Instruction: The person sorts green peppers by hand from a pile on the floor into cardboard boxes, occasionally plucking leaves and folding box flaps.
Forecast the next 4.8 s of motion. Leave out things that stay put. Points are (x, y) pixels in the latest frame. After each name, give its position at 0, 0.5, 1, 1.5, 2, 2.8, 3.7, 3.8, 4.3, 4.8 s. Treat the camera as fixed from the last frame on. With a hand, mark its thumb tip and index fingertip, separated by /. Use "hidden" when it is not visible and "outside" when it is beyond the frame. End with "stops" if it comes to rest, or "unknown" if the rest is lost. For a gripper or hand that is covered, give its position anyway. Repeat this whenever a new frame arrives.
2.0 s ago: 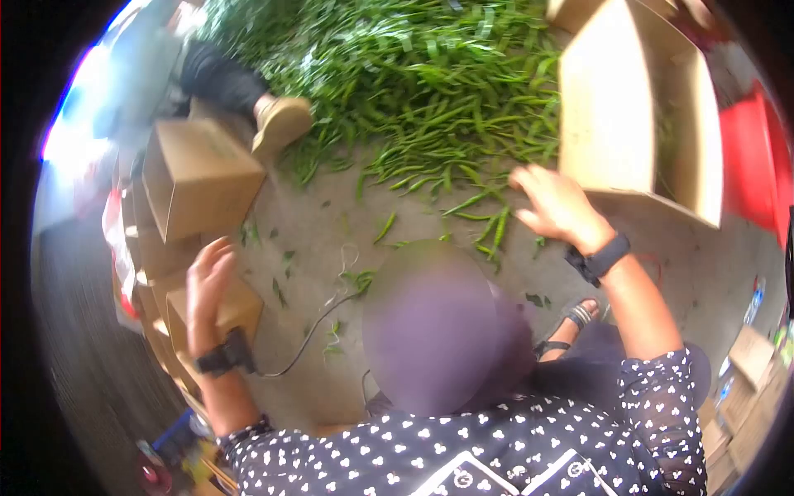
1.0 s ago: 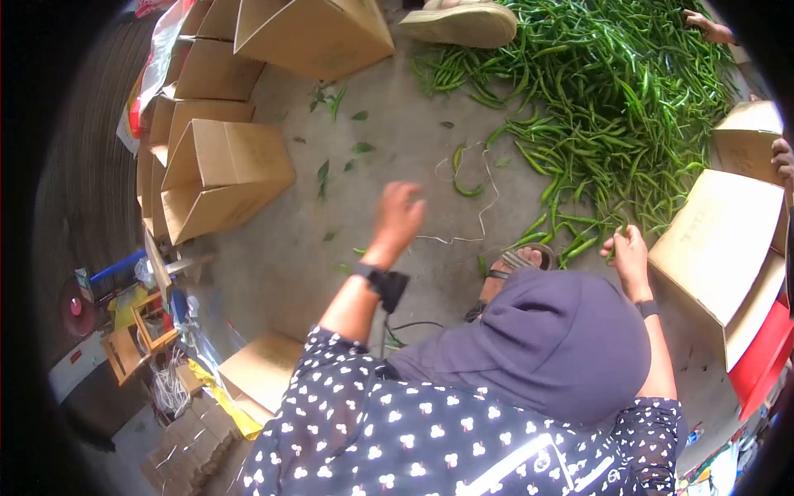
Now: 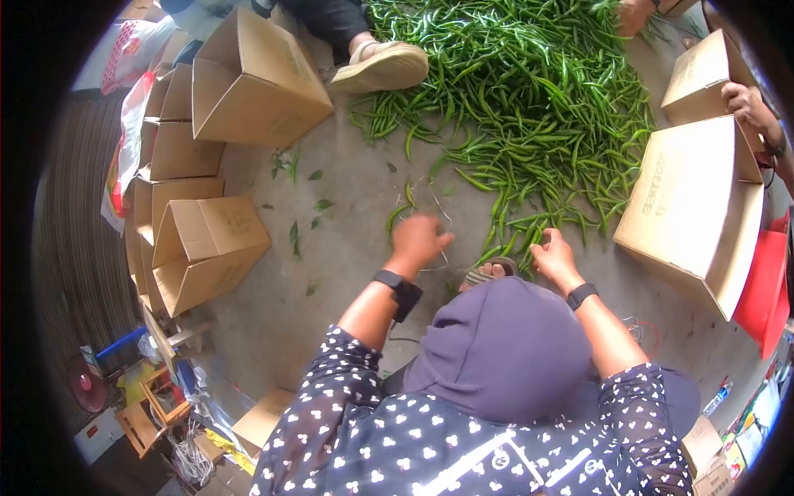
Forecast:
white string: (434, 236) (253, 223) (272, 311) hidden hidden hidden hidden hidden hidden hidden
bunch of green peppers: hidden hidden hidden hidden (557, 85) (574, 104) hidden hidden (755, 248) (756, 252)
left hand: (446, 232)/(435, 225) (200, 245)/(193, 240) (429, 225)/(405, 193) (558, 108)/(546, 66) (482, 34)/(447, 22) (557, 128)/(533, 78) (747, 178)/(723, 82) (772, 206)/(757, 115) (763, 239)/(764, 196) (770, 220)/(761, 189)
right hand: (531, 246)/(544, 234) (530, 244)/(543, 233) (523, 238)/(541, 227) (586, 148)/(608, 131) (602, 121)/(632, 128) (582, 128)/(597, 133) (772, 166)/(752, 132) unknown

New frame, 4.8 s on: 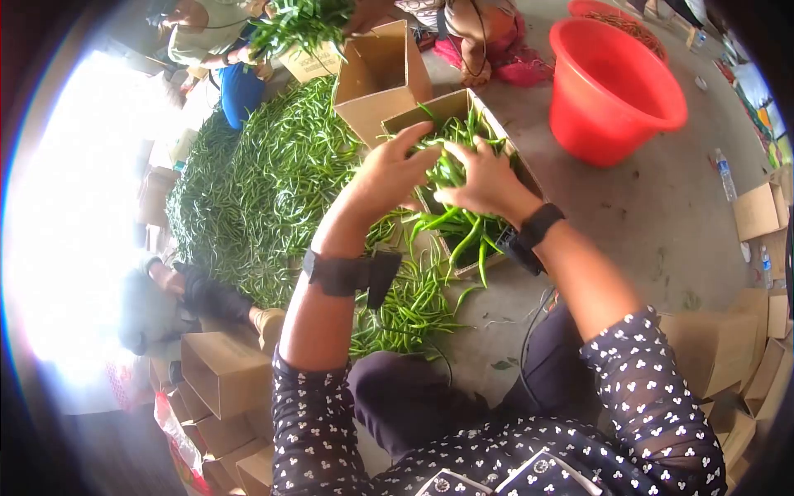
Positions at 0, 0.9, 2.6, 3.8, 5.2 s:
cardboard box with printed side: (462, 184) (471, 183) (508, 145) stops
large cardboard box: hidden hidden hidden (695, 349) (615, 279)
bunch of green peppers: (462, 192) (517, 124) stops
left hand: (434, 153)/(425, 135) (457, 243)/(423, 205) (409, 340)/(401, 310) (416, 302)/(411, 295) (385, 311)/(378, 310)
right hand: (442, 193)/(453, 138) (524, 182)/(520, 150) unknown

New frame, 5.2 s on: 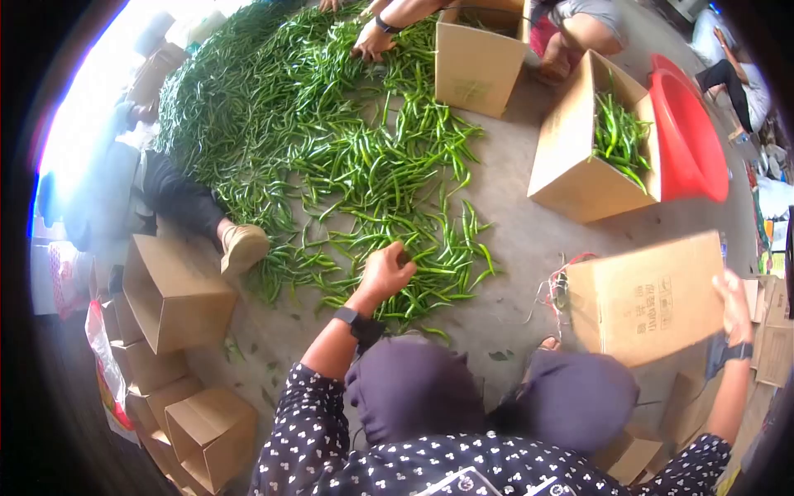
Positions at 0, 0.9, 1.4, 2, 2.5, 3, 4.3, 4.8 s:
large cardboard box: (645, 301) (443, 46) (349, 61) stops
single green pepper: hidden hidden hidden (212, 446) outside (180, 395) outside (305, 489)
left hand: (410, 264)/(400, 260) (327, 277)/(324, 270) (276, 329)/(277, 326) (225, 449)/(224, 449) outside (195, 402)/(194, 402) outside outside
right hand: (714, 279)/(711, 271) (399, 73)/(357, 60) (394, 181)/(379, 176) (427, 225)/(419, 220) (429, 221)/(422, 216) (414, 240)/(408, 233) (441, 216)/(434, 212) (410, 235)/(403, 231)

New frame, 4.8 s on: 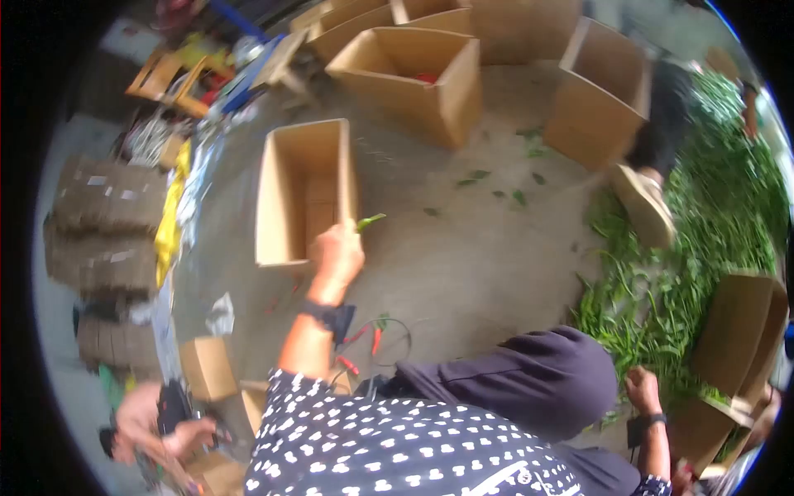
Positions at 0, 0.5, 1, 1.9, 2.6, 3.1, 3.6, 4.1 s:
empty cardboard box: (306, 192) (382, 183) (398, 174) stops
single green pepper: (370, 222) (512, 196) hidden hidden hidden hidden hidden hidden
bunch of green peppers: hidden hidden hidden (670, 344) (658, 368) (736, 376) hidden hidden
left hand: (350, 237)/(349, 231) (492, 206)/(491, 198) (547, 310)/(577, 276) (659, 303)/(687, 277) (647, 373)/(665, 338) (709, 393)/(743, 346) (759, 342)/(766, 331) (564, 366)/(609, 345)
right hand: (626, 383)/(629, 376) (625, 401)/(629, 395) (611, 412)/(627, 411) (683, 380)/(685, 398) (668, 368)/(669, 368) (733, 397)/(750, 373) (759, 407)/(764, 397) (586, 423)/(626, 409)

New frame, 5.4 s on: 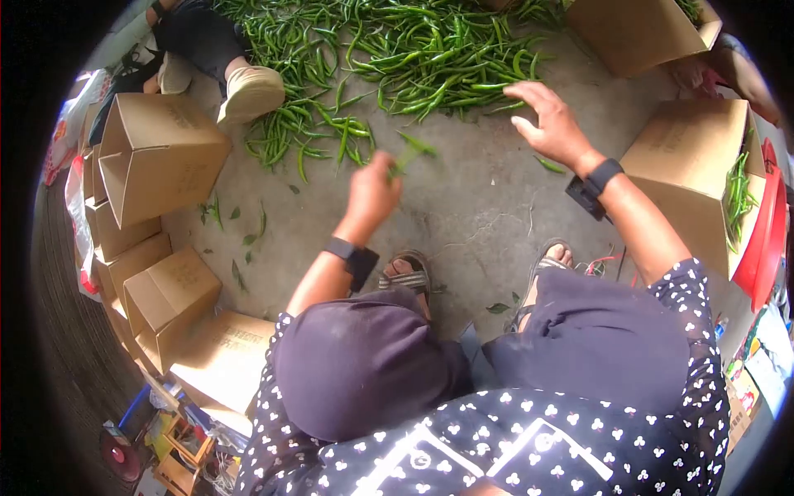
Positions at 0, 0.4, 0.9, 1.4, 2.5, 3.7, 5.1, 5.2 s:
bunch of green peppers: hidden hidden hidden hidden (411, 74) (429, 50) outside outside
left hand: (397, 182)/(385, 163) (323, 180)/(295, 166) (392, 110)/(372, 81) (351, 169)/(334, 144) (291, 133)/(258, 131) (449, 61)/(398, 27) (368, 7)/outside (363, 101)/(334, 56)
right hand: (516, 123)/(508, 102) (527, 171)/(530, 155) (577, 161)/(594, 128) (521, 82)/(546, 85) (494, 21)/(528, 5) (426, 32)/(442, 13) outside (540, 8)/outside

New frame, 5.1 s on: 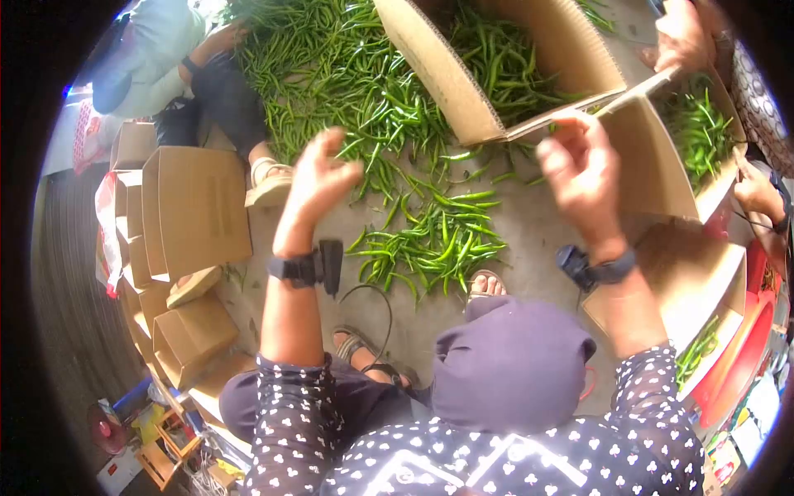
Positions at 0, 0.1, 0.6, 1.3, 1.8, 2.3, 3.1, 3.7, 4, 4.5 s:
handful of green peppers: (434, 242) (434, 242) (449, 245) (457, 243) (461, 234) (455, 202) (505, 57) hidden hidden hidden
small green pepper piece: hidden hidden hidden hidden hidden hidden (336, 106) (390, 153) (397, 152) (428, 77)
left hand: (357, 174)/(340, 135) (359, 242)/(338, 190) (442, 290)/(423, 234) (462, 273)/(423, 232) (446, 231)/(457, 221) (477, 246)/(452, 202) (414, 102)/(421, 79) (435, 168)/(442, 152) (441, 170)/(449, 156) (484, 104)/(503, 84)
right hand: (543, 145)/(558, 106) (506, 201)/(532, 142) (485, 277)/(475, 209) (467, 262)/(487, 217) (453, 263)/(467, 216) (456, 234)/(457, 188) (554, 60)/(551, 27) (479, 40)/(465, 31) (481, 24)/(477, 21) (582, 219)/(597, 195)

